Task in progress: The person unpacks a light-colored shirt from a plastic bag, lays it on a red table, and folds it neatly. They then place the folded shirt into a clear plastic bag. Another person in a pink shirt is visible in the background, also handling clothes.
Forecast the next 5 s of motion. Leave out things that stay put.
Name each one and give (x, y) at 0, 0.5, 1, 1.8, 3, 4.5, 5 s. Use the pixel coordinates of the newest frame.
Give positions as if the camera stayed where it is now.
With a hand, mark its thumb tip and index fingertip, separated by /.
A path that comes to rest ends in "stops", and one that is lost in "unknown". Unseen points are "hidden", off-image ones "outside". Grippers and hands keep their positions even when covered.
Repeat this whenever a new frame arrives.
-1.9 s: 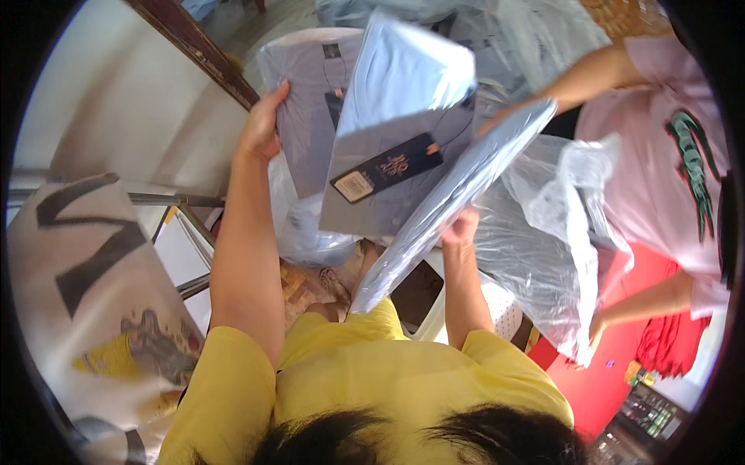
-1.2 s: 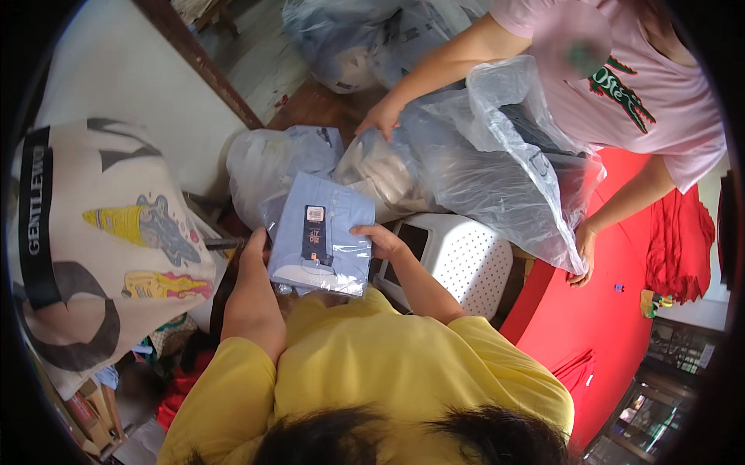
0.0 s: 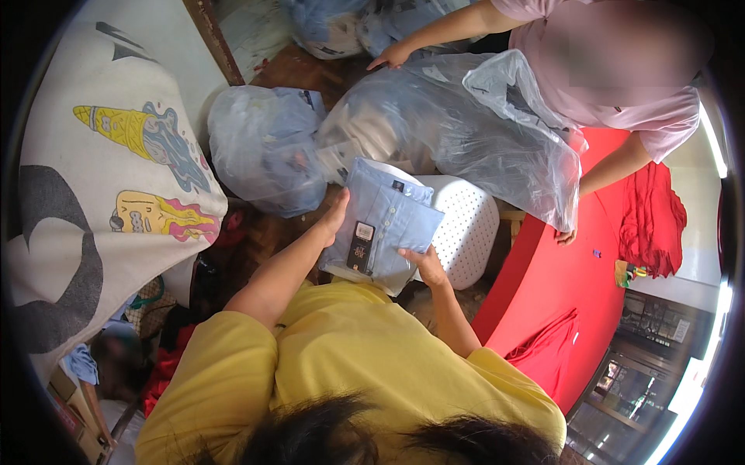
stack of packaged blue shirts: (382, 227) (360, 190) (378, 154) (361, 94) (261, 149) (258, 148) hidden
translucent plastic bag of clothes: (268, 148) (268, 148) (264, 123) (256, 106) (244, 210) (265, 156) (272, 133)
left hand: (347, 188)/(349, 194) (324, 153)/(331, 171) (268, 113)/(258, 104) (271, 113)/(262, 109) (208, 154)/(211, 132) (201, 139)/(183, 120) (305, 179)/(293, 157)
right hand: (400, 252)/(408, 231) (385, 196)/(385, 185) (411, 155)/(409, 145) (408, 92)/(392, 91) (265, 208)/(275, 180) (366, 192)/(357, 177) (205, 170)/(202, 168)

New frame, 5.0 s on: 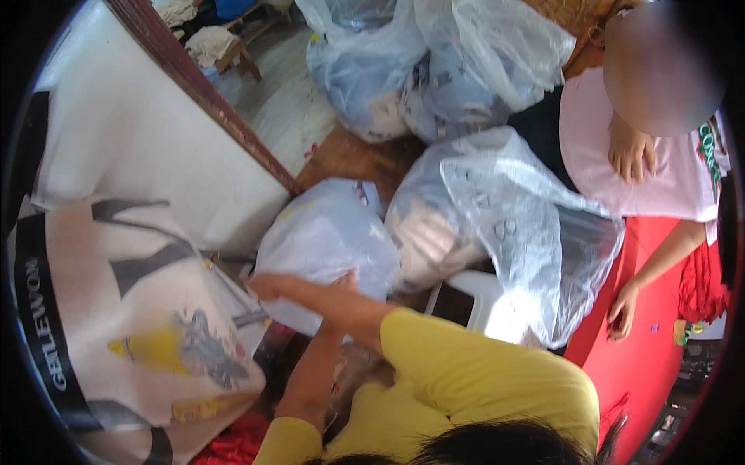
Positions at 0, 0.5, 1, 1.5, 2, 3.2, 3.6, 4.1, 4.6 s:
translucent plastic bag of clothes: (326, 250) (326, 251) (323, 253) (359, 284) stops
left hand: (366, 295)/(351, 271) (322, 283)/(312, 269) (363, 270)/(366, 245) (381, 80)/(359, 47) (438, 180)/(430, 170) (472, 260)/(487, 238) (419, 100)/(416, 99) (534, 344)/(535, 323) unknown
right hand: (260, 286)/(257, 282) (449, 278)/(444, 254) (529, 376)/(530, 366) (541, 422)/(550, 418) (550, 423)/(553, 420) outside outside outside outside

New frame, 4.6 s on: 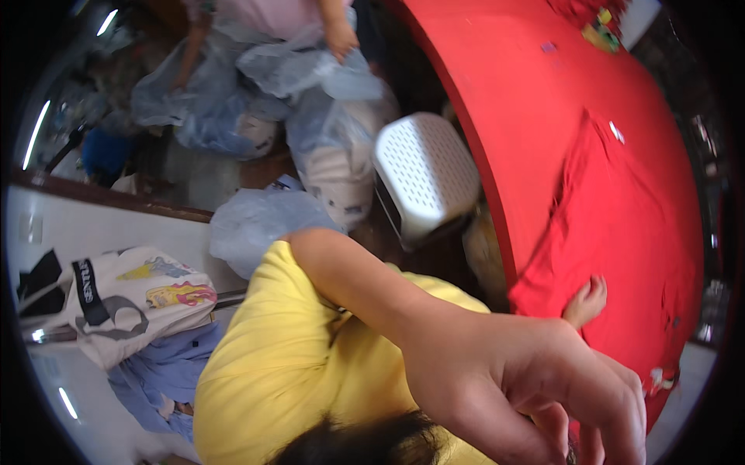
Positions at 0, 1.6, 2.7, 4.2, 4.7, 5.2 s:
cream long-sleeved shirt: hidden (102, 111) (459, 74) hidden hidden (571, 44)
red shirt: (611, 244) (611, 244) (614, 268) (670, 261) (685, 257) (689, 246)
right hand: (591, 281)/(594, 277) (589, 284)/(594, 278) (597, 343)/(602, 340) (638, 279)/(649, 288) (640, 197)/(654, 206) (592, 240)/(610, 239)

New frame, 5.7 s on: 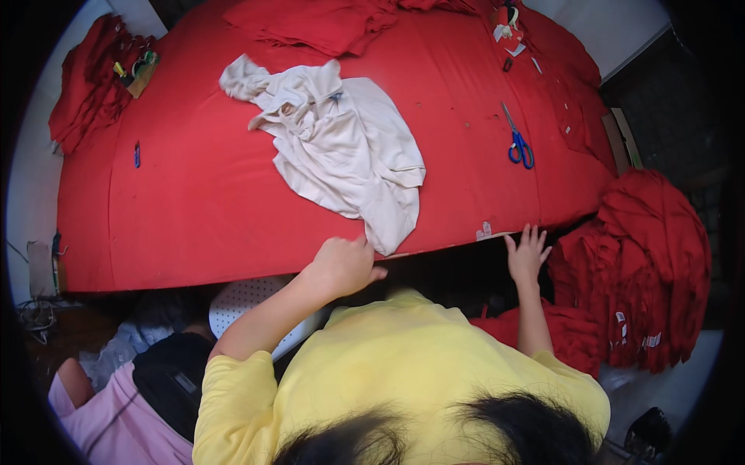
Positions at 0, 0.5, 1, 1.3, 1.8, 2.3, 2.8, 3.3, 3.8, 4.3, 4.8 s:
cream long-sleeved shirt: (343, 145) (331, 141) (369, 201) (375, 171) (311, 199) (280, 219) (290, 168) (298, 182) (311, 182) (308, 184) (266, 99)
left hand: (379, 270)/(361, 252) (286, 144)/(288, 124) (257, 199)/(253, 192) (342, 181)/(322, 169) (231, 257)/(227, 249) (199, 280)/(196, 274) (262, 187)/(236, 168) (262, 224)/(245, 210) (215, 160)/(211, 163) (207, 200)/(202, 203) (80, 147)/(79, 147)
right hand: (508, 235)/(526, 223) (410, 180)/(405, 170) (456, 162)/(459, 152) (446, 145)/(448, 136) (375, 137)/(358, 130) (349, 78)/(344, 74) (312, 130)/(305, 108) (347, 123)/(337, 117) (302, 87)/(306, 83) (333, 74)/(333, 70) outside

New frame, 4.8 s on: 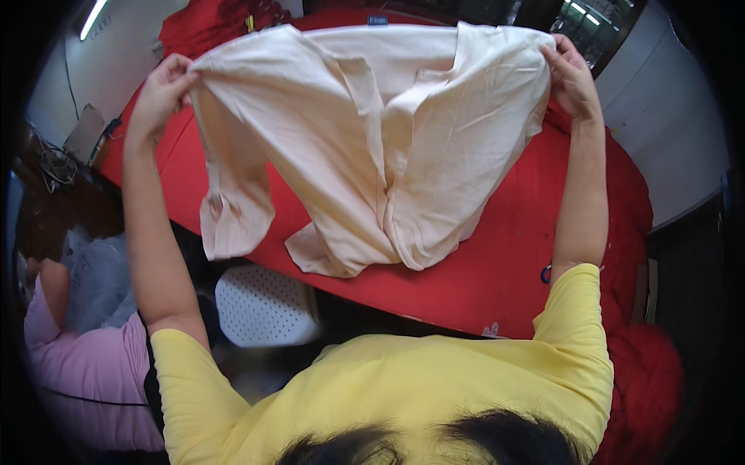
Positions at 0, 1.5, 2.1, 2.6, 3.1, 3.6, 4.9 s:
cream long-sleeved shirt: (378, 145) (440, 140) (415, 186) (420, 169) (396, 203) (280, 64) (373, 224)
left hand: (194, 77)/(193, 77) (275, 7)/(279, 3) (346, 221)/(324, 217) (327, 227)/(339, 226) (222, 68)/(237, 58) (163, 63)/(175, 53) (286, 128)/(288, 122)
right hand: (542, 48)/(537, 41) (385, 199)/(377, 171) (341, 276)/(307, 317) (520, 235)/(528, 239) (586, 122)/(578, 114) (616, 160)/(620, 147) (486, 140)/(486, 134)

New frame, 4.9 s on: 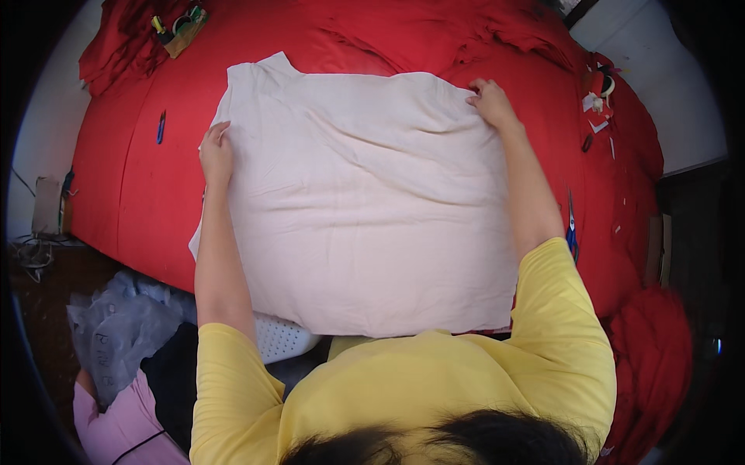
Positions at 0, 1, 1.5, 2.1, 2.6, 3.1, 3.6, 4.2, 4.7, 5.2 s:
cream long-sleeved shirt: (361, 198) (366, 187) (362, 176) stops
left hand: (224, 134)/(226, 125) (234, 67)/(220, 44) (266, 135)/(254, 113) (291, 174)/(274, 152) (309, 169)/(286, 150) (235, 217)/(220, 197) (106, 401)/(97, 405) (110, 353)/(92, 368) unknown
right hand: (480, 90)/(479, 83) (469, 145)/(484, 126) (540, 238)/(563, 222) (595, 204)/(608, 192) (389, 161)/(384, 137) (365, 165)/(364, 139) (356, 169)/(359, 143) (343, 172)/(348, 146) (354, 165)/(358, 140) (360, 162)/(363, 136)

